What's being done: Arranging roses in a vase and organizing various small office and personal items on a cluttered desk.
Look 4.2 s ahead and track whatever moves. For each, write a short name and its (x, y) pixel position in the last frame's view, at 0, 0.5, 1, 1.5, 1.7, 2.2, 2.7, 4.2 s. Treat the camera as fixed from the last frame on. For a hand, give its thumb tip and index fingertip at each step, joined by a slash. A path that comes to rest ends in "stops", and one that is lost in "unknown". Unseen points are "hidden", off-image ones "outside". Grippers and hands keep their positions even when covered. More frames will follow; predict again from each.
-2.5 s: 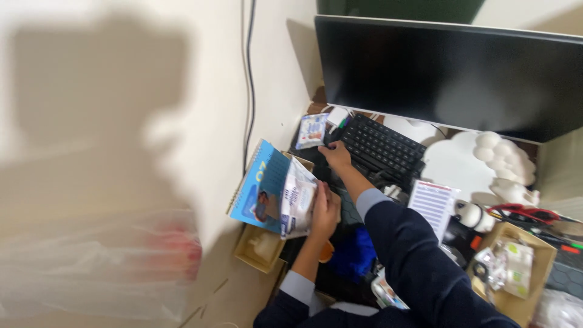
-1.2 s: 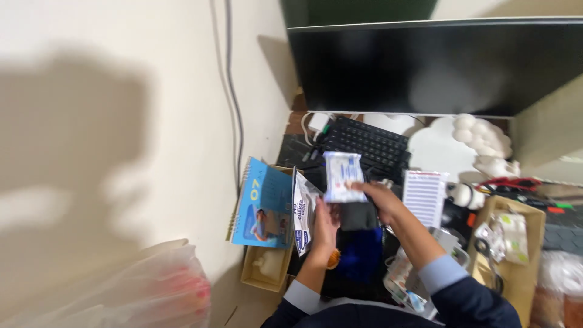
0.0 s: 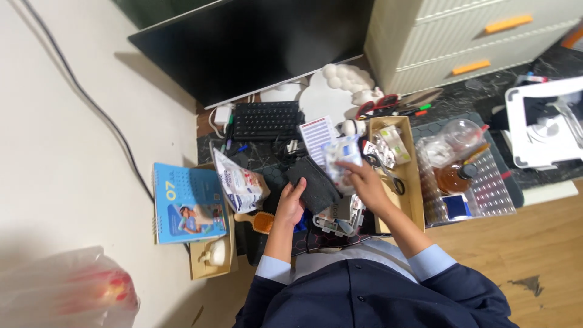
pack of baby wipes: (343, 160) (364, 163) (423, 165) (441, 179) (435, 182) (433, 180) (457, 173) outside
black wallet: (314, 186) (348, 186) (369, 198) (405, 216) stops
left hand: (302, 180)/(307, 173) (334, 184)/(337, 175) (350, 191)/(354, 184) (381, 195)/(374, 184) (376, 190)/(371, 180) (427, 168)/(419, 158) (442, 149)/(441, 151) (576, 122)/(556, 124)
right hand: (349, 175)/(338, 164) (352, 186)/(367, 187) (423, 186)/(419, 169) (445, 195)/(440, 178) (444, 195)/(435, 182) (452, 198)/(449, 165) (469, 194)/(475, 151) outside

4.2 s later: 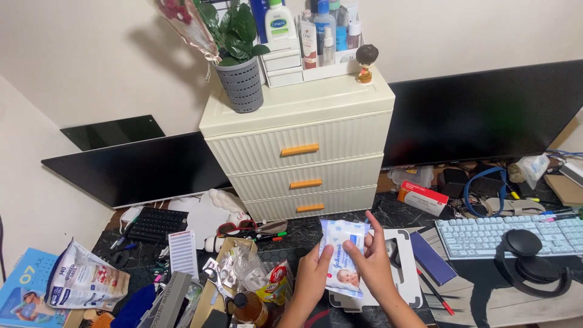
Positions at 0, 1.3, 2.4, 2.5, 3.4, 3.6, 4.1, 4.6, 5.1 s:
pack of baby wipes: (344, 256) (354, 242) (366, 235) (362, 236) (282, 275) (308, 235) (319, 222) (309, 238) (296, 252)
left hand: (331, 247)/(333, 248) (355, 256)/(347, 236) (361, 247)/(357, 244) (356, 249)/(351, 246) (271, 307)/(265, 289) (248, 301)/(246, 286) (259, 287)/(258, 278) (289, 275)/(288, 269) (289, 287)/(287, 291)
right hand: (347, 242)/(365, 213) (360, 242)/(370, 221) (371, 230)/(366, 221) (365, 231)/(361, 222) (293, 269)/(292, 261) (314, 236)/(315, 226) (330, 226)/(334, 217) (323, 238)/(321, 226) (306, 248)/(299, 240)

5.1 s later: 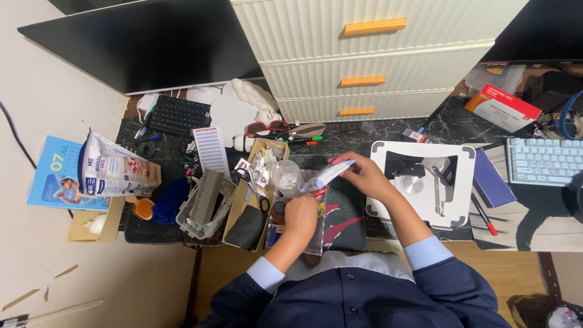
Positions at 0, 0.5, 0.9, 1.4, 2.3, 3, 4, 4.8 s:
pack of baby wipes: (329, 175) (311, 176) (324, 170) (341, 174) (305, 222) (305, 227) hidden (332, 214)
left hand: (312, 203)/(310, 206) (306, 211)/(306, 211) (308, 197)/(308, 200) (307, 186)/(308, 184) (314, 232)/(304, 227) (307, 232)/(301, 219) (345, 210)/(347, 202) (388, 200)/(388, 193)
right hand: (341, 172)/(335, 163) (320, 169)/(314, 165) (335, 163)/(331, 156) (356, 169)/(354, 162) (316, 209)/(304, 202) (311, 215)/(306, 210) (344, 208)/(348, 203) (396, 202)/(397, 199)

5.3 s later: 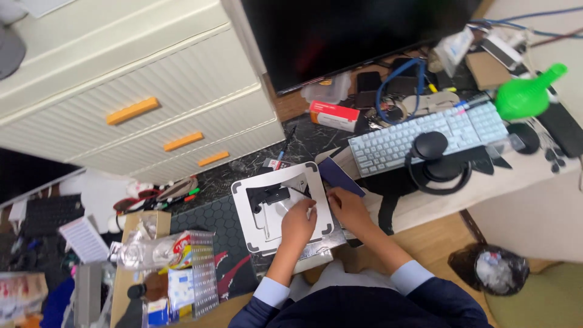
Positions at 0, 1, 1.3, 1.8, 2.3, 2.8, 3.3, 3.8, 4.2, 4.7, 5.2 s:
clear plastic marker case with black handle: (274, 165) (274, 165) (288, 162) (291, 150) (260, 202) (269, 235) (235, 257) (197, 259) (101, 301) (12, 299) (28, 303)
pair of green- and orange-capped markers: (183, 197) (183, 197) (183, 197) (183, 197) (183, 197) (183, 197) (183, 197) (183, 197) (215, 193) (219, 189) (225, 186)
left hand: (314, 209)/(314, 203) (280, 223)/(268, 202) (280, 228)/(272, 199) (281, 222)/(265, 201) (302, 211)/(276, 187) (309, 223)/(296, 204) (293, 235)/(275, 223) (264, 230)/(247, 221) (256, 246)/(238, 232) (230, 245)/(216, 234) (236, 244)/(222, 229)
right hand: (331, 200)/(330, 194) (308, 162)/(318, 162) (310, 163)/(321, 167) (312, 153)/(318, 140) (314, 187)/(306, 170) (308, 219)/(287, 182) (286, 198)/(278, 189) (243, 191)/(241, 191) (237, 202)/(224, 196) (231, 195)/(226, 186) (248, 191)/(249, 185)

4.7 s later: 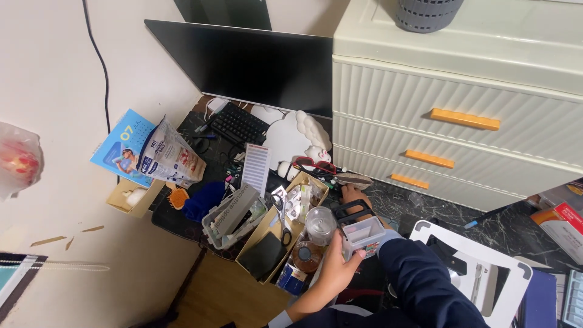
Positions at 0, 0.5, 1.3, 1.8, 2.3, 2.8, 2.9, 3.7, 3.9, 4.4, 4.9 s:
clear plastic marker case with black handle: (363, 236) (365, 242) (361, 260) (358, 274) (345, 294) (294, 316) (271, 317) (166, 272) (172, 249) (169, 219) (166, 205)
pair of green- and orange-capped markers: (361, 186) (374, 189) (385, 216) (380, 246) (361, 271) (301, 291) (274, 296) (164, 261) (155, 241) (175, 199) (181, 191)
left hand: (363, 251)/(352, 229) (367, 253)/(359, 230) (358, 265)/(355, 235) (355, 278)/(356, 251) (341, 294)/(341, 264) (305, 313)/(299, 275) (285, 315)/(281, 281) (184, 281)/(180, 257) (191, 263)/(185, 243) (185, 220)/(186, 211) (177, 210)/(189, 201)
right hand: (347, 191)/(347, 180) (375, 203)/(379, 199) (374, 235)/(389, 232) (378, 246)/(390, 207) (364, 265)/(360, 255) (306, 283)/(306, 269) (280, 287)/(279, 271) (175, 258)/(172, 244) (163, 244)/(159, 231) (186, 199)/(186, 190) (235, 166)/(237, 163)

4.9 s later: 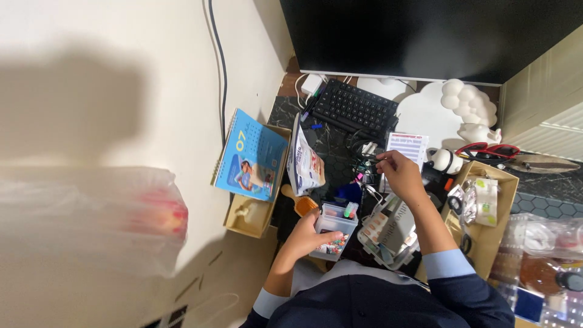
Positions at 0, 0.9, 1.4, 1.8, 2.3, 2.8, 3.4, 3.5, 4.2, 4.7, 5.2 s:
clear plastic marker case with black handle: (333, 233) (333, 209) stops
black marker with green cap: (316, 97) (316, 97) (316, 97) (296, 105) (298, 113) (331, 126) (337, 136) (334, 135) (318, 128) (314, 131) (313, 138)
black marker with purple cap: hidden hidden hidden hidden (303, 102) (340, 130) (366, 146) (364, 146) (343, 153) (330, 158) (326, 162)
black marker with blue cap: (321, 127) (321, 127) (321, 127) (321, 127) (321, 127) (321, 127) (321, 127) (321, 127) hidden hidden (322, 110)
left hand: (340, 234)/(335, 215) (332, 200)/(317, 183) (311, 142)/(295, 132) (315, 120)/(298, 110) (299, 125)/(290, 112) (340, 133)/(342, 123) (337, 138)/(308, 125) (356, 152)/(347, 119) (327, 132)/(329, 131) (327, 138)/(329, 134) (323, 142)/(324, 137)
right hand: (382, 161)/(379, 156) (306, 132)/(300, 129) (286, 123)/(280, 115) (307, 126)/(297, 121) (308, 121)/(299, 111) (348, 167)/(348, 160) (384, 152)/(387, 148) (372, 149)/(374, 141) (321, 143)/(322, 143) (327, 142)/(329, 148) (327, 133)/(333, 127)

